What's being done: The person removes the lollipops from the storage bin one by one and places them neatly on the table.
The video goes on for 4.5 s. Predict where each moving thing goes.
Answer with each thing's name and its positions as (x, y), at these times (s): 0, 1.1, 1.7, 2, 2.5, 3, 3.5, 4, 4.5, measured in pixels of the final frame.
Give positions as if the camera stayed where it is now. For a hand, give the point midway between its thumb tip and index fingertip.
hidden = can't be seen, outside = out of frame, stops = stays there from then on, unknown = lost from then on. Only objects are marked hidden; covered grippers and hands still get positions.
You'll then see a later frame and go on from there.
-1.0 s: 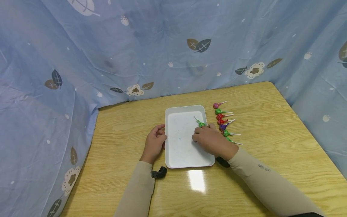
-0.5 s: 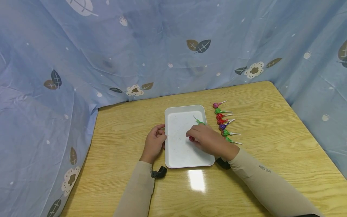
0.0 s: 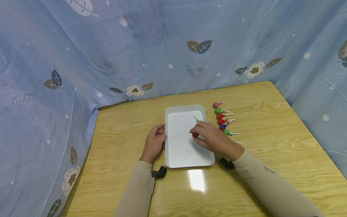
red lollipop: (195, 136) (217, 133) (225, 140) (226, 144) (227, 146) (227, 147) (227, 146) hidden hidden
right hand: (194, 137) (216, 137) (222, 142) (224, 145) (225, 149) (226, 149) (225, 147) (224, 143) (219, 138)

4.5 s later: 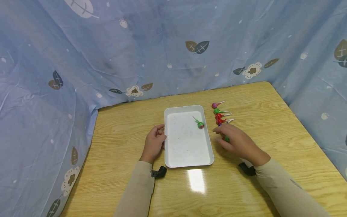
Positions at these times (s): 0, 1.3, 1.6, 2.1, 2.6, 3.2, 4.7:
green lollipop: (201, 125) (201, 125) (199, 126) (197, 128) (194, 129) (194, 128) (210, 129)
right hand: (217, 137) (197, 126) (197, 127) (195, 130) (193, 133) (192, 131) (208, 131)

